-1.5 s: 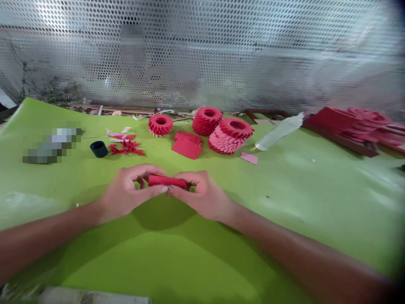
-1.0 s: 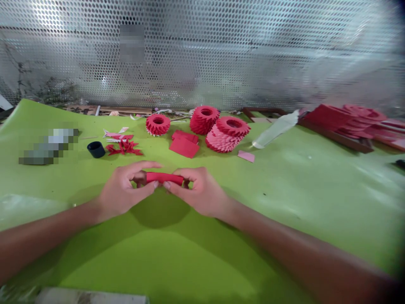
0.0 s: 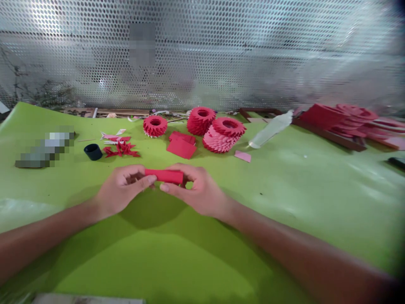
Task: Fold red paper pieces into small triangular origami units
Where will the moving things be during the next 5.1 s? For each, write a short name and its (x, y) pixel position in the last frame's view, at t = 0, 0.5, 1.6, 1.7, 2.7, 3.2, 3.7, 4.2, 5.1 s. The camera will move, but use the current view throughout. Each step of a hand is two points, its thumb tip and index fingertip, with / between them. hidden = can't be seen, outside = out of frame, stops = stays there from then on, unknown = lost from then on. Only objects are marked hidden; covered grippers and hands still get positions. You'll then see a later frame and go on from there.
small folded red paper piece: (164, 176) (162, 206) (161, 192) (162, 192) (160, 188) (163, 190) (160, 186) (164, 184) (164, 190)
left hand: (156, 178)/(152, 186) (159, 184)/(155, 191) (156, 190)/(158, 193) (157, 190)/(158, 192) (153, 184)/(157, 186) (155, 188)/(158, 190) (154, 184)/(158, 186) (159, 184)/(161, 187) (160, 189)/(162, 192)
right hand: (161, 185)/(160, 181) (164, 199)/(158, 204) (166, 192)/(165, 197) (166, 193)/(166, 196) (167, 265)/(198, 282) unknown

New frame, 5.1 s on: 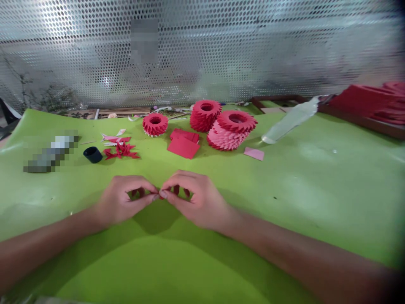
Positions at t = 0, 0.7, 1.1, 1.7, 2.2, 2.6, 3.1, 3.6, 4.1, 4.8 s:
small folded red paper piece: (159, 195) (161, 187) (160, 189) (158, 190) (157, 189) (166, 190) (165, 190) (165, 190) (167, 189) (158, 180)
left hand: (156, 194)/(159, 197) (155, 188)/(156, 191) (158, 189)/(155, 193) (159, 189)/(150, 200) (156, 193)/(152, 193) (155, 202)/(164, 192) (154, 206)/(166, 197) (158, 215)/(169, 197) (157, 209)/(169, 198) (157, 188)/(155, 197)
right hand: (161, 192)/(160, 194) (168, 184)/(160, 185) (164, 185)/(164, 190) (164, 199)/(161, 187) (165, 188)/(162, 189) (176, 193)/(171, 194) (170, 187)/(173, 188) (169, 185)/(173, 185) (172, 183)/(169, 178) (155, 196)/(161, 197)

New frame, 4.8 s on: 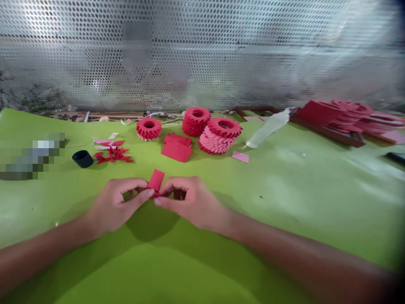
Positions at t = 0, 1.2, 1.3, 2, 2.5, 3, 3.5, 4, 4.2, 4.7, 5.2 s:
small folded red paper piece: (155, 184) (152, 204) (150, 205) (153, 203) (153, 204) (154, 207) (147, 191) (155, 187) (152, 187) (156, 195) (156, 196)
left hand: (155, 191)/(151, 201) (157, 194)/(152, 208) (157, 195)/(152, 208) (154, 195)/(150, 206) (153, 194)/(149, 207) (155, 197)/(151, 212) (142, 182)/(143, 194) (146, 180)/(147, 187) (146, 178)/(145, 197) (152, 197)/(154, 195) (152, 197)/(154, 194)
right hand: (153, 200)/(158, 202) (164, 200)/(159, 203) (165, 207)/(158, 205) (157, 195)/(159, 203) (154, 200)/(157, 205) (158, 201)/(158, 208) (164, 193)/(166, 200) (160, 192)/(161, 196) (165, 195)/(166, 200) (163, 203)/(161, 204) (160, 209)/(157, 207)

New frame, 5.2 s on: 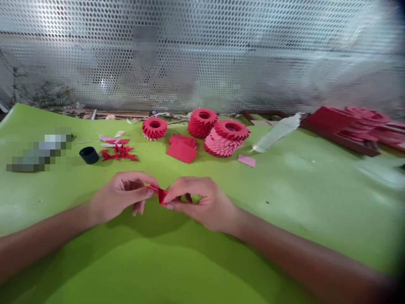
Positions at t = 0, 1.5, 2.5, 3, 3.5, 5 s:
left hand: (157, 196)/(159, 193) (155, 197)/(157, 197) (160, 197)/(154, 214) (160, 199)/(153, 216) (161, 198)/(156, 209) (162, 200)/(152, 212)
right hand: (165, 208)/(162, 206) (161, 197)/(162, 196) (154, 208)/(157, 190) (161, 194)/(163, 203) (160, 190)/(166, 203) (158, 196)/(165, 205)

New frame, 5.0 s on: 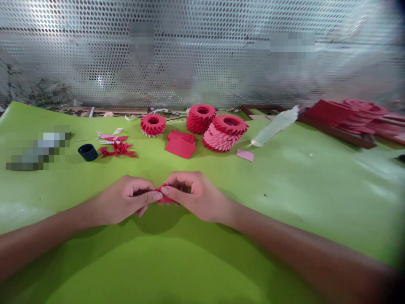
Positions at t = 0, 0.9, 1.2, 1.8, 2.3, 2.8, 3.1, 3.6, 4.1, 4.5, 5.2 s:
small folded red paper piece: (165, 195) (162, 206) (162, 194) (158, 191) (159, 192) (159, 190) (161, 189) (164, 195) (158, 194) (157, 188) (161, 192)
left hand: (161, 195)/(152, 207) (153, 204)/(156, 199) (153, 195)/(148, 201) (151, 188)/(148, 200) (152, 188)/(149, 200) (151, 187)/(148, 199) (154, 188)/(157, 193) (157, 196)/(165, 200) (160, 192)/(150, 210) (157, 183)/(149, 199) (156, 193)/(152, 200)
right hand: (157, 190)/(164, 199) (154, 199)/(161, 208) (162, 199)/(166, 205) (169, 177)/(164, 193) (162, 185)/(168, 203) (163, 184)/(168, 201) (163, 184)/(167, 198) (164, 185)/(167, 198) (163, 180)/(168, 195) (159, 190)/(166, 202) (157, 192)/(165, 205)

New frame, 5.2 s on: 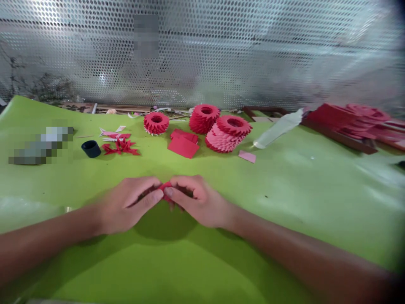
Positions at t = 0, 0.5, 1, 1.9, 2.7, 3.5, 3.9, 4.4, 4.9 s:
small folded red paper piece: (165, 190) (169, 190) (167, 190) (169, 191) (162, 188) (162, 181) (160, 181) (160, 187) (161, 194)
left hand: (160, 191)/(156, 198) (159, 197)/(160, 196) (164, 192)/(163, 186) (162, 196)/(160, 203) (163, 184)/(155, 200) (158, 182)/(155, 197) (162, 187)/(157, 198) (159, 189)/(156, 201) (161, 191)/(151, 210)
right hand: (161, 190)/(169, 203) (166, 188)/(169, 199) (164, 194)/(172, 205) (166, 196)/(175, 208) (165, 195)/(165, 189) (167, 183)/(169, 181) (167, 184)/(168, 179) (164, 192)/(161, 189) (161, 198)/(172, 207)

